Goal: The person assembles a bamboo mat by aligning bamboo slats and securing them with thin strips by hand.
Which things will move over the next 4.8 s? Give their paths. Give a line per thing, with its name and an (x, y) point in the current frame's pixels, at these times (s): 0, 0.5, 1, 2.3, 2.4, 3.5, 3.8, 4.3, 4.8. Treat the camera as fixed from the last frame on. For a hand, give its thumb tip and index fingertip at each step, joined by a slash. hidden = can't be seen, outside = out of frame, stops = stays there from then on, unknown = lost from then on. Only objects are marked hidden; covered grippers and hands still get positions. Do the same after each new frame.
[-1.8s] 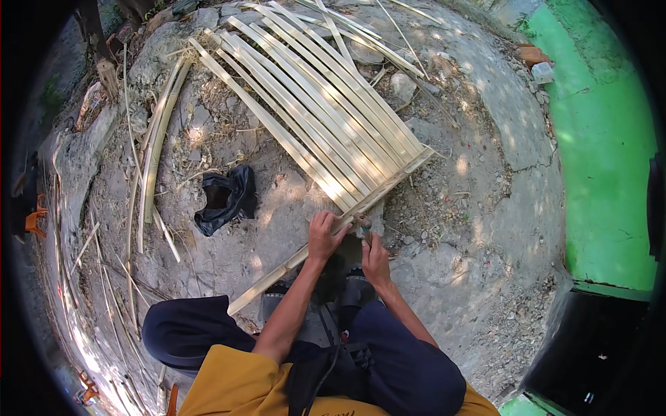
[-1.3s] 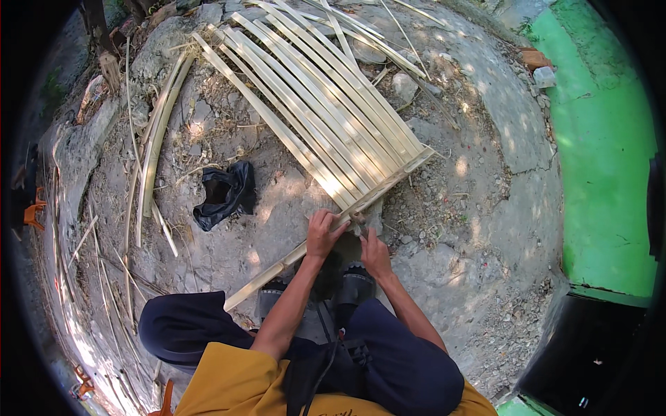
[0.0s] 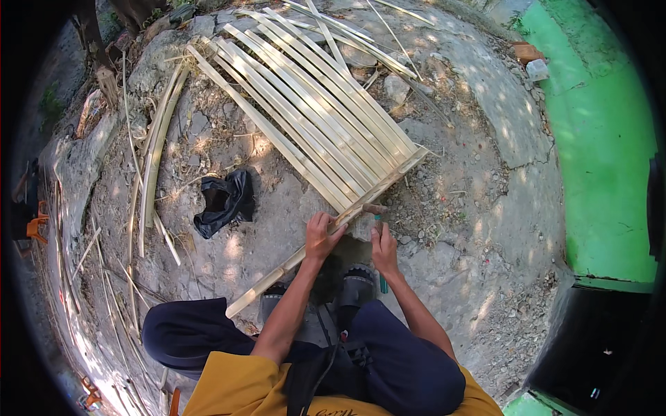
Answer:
hammer with teal handle: (379, 229) (373, 238) (381, 235) (378, 235) (375, 234) (350, 250) (348, 247) (349, 248) (358, 247)
left hand: (345, 225)/(333, 218) (341, 228)/(332, 217) (348, 225)/(338, 207) (340, 228)/(334, 209) (333, 233)/(327, 214) (331, 240)/(319, 223) (331, 239)/(324, 220) (331, 241)/(324, 216) (327, 245)/(316, 232)
right hand: (375, 228)/(376, 226) (369, 241)/(369, 242) (378, 235)/(377, 238) (374, 238)/(377, 234) (372, 238)/(374, 234) (351, 254)/(351, 247) (352, 253)/(352, 245) (351, 252)/(351, 245) (356, 252)/(358, 245)

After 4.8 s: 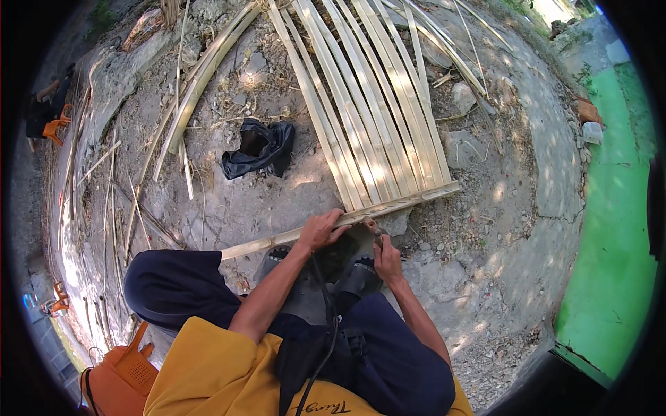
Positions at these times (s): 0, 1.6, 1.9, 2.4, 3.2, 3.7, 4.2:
left hand: (348, 224)/(342, 208) (347, 213)/(338, 200) (338, 177)/(331, 166) (349, 163)/(328, 154) (348, 135)/(334, 146) stops

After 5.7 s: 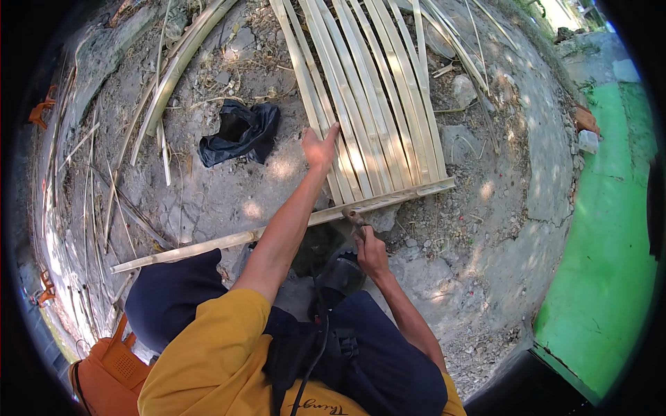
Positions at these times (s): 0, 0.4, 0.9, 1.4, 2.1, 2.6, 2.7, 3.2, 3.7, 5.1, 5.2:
hammer with teal handle: (360, 229) (371, 241) (370, 234) (362, 221) (365, 230) (360, 229) (360, 233) (366, 230) (366, 233) (353, 223) (354, 222)

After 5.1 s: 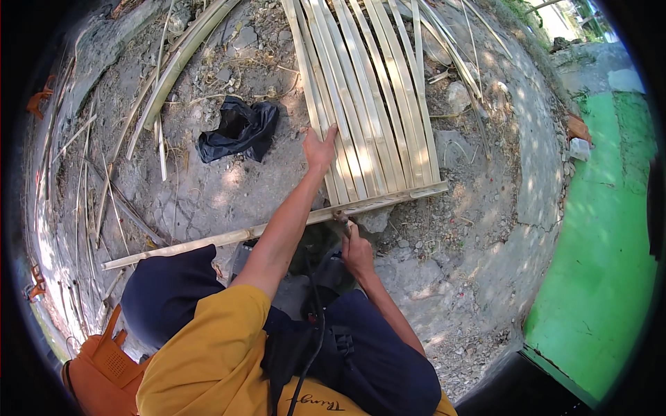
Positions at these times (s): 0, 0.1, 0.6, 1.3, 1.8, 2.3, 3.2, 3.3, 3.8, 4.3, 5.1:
hammer with teal handle: (347, 227) (347, 226) (350, 229) (341, 226) (344, 223) (351, 227) (445, 284) (451, 276) (467, 313) stops
bamboo slat panel with crossbar: (366, 106) (365, 108) (366, 107) (366, 109) (366, 106) (365, 107) (356, 96) (358, 97) (379, 106) (397, 107) (415, 100)
left hand: (336, 124)/(323, 127) (335, 126)/(322, 129) (336, 125)/(321, 126) (336, 125)/(322, 126) (336, 124)/(323, 125) (336, 125)/(320, 127) (318, 219)/(321, 199) (318, 219)/(321, 199) (329, 222)/(333, 198) (345, 228)/(346, 196) (354, 230)/(377, 181)
right hand: (346, 235)/(352, 228) (343, 233)/(349, 225) (352, 234)/(355, 228) (346, 231)/(351, 230) (347, 230)/(354, 231) (346, 229)/(354, 230) (408, 226)/(414, 226) (409, 234)/(417, 233) (412, 221)/(422, 214) (438, 190)/(432, 167) (446, 179)/(439, 151)

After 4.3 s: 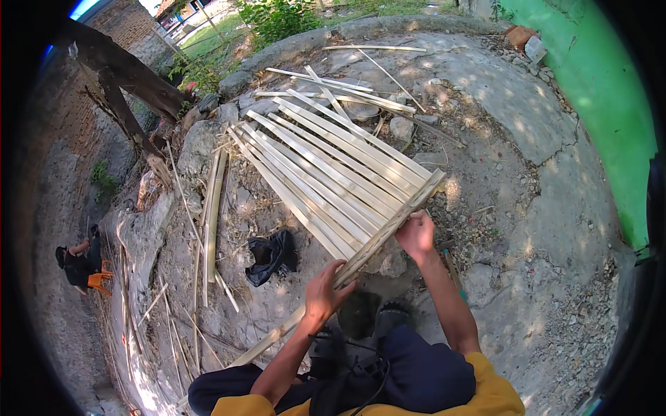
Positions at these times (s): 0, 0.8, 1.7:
left hand: (355, 281)/(342, 259) (360, 279)/(341, 237) (353, 252)/(359, 217)
right hand: (414, 209)/(398, 197) (394, 200)/(382, 185) (395, 200)/(381, 184)

